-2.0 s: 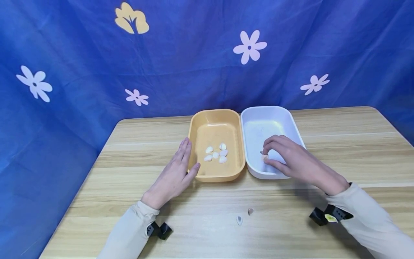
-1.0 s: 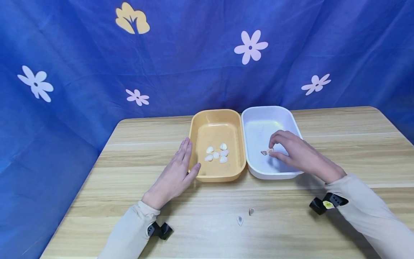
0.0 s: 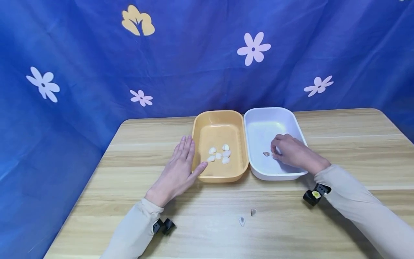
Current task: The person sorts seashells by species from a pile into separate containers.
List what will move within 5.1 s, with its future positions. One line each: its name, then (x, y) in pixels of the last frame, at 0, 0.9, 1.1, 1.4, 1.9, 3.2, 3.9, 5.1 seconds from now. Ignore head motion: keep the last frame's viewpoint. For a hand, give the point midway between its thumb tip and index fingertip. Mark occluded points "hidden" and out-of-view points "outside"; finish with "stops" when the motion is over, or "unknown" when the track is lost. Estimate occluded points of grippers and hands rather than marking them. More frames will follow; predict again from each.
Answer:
pale seashell with a dark spot: (242, 221) (242, 221) (242, 221) (242, 221) (242, 221) (247, 209) (254, 188) (268, 146)
right hand: (264, 156) (258, 167) (250, 185) (237, 210) (232, 221) (236, 210) (242, 188) (257, 148)

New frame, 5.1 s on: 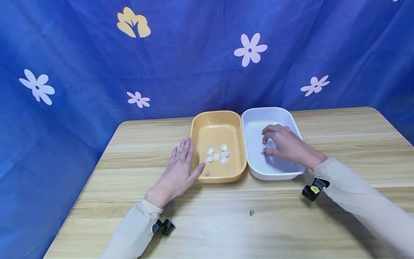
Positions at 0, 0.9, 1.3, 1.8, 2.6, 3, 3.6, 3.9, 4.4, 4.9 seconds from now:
pale seashell with a dark spot: (266, 146) (268, 141) stops
white seashell with a brown interior: (252, 212) (252, 212) (252, 212) (252, 212) (252, 212) (251, 212) (250, 216) (244, 202) (231, 189) (231, 193)
right hand: (255, 148) (257, 148) (252, 163) (243, 202) (241, 212) (242, 214) (242, 218) (243, 217) (230, 198) (222, 194)

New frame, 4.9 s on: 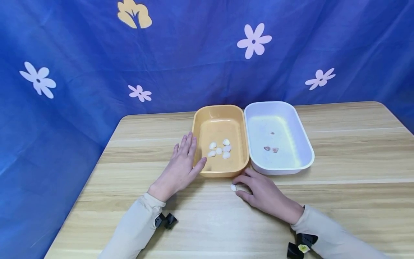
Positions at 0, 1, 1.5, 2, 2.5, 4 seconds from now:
white seashell with a brown interior: (234, 188) (254, 193) (265, 176) (273, 156) (273, 147) hidden
right hand: (224, 189) (242, 196) (253, 179) (263, 159) (262, 150) (257, 144)

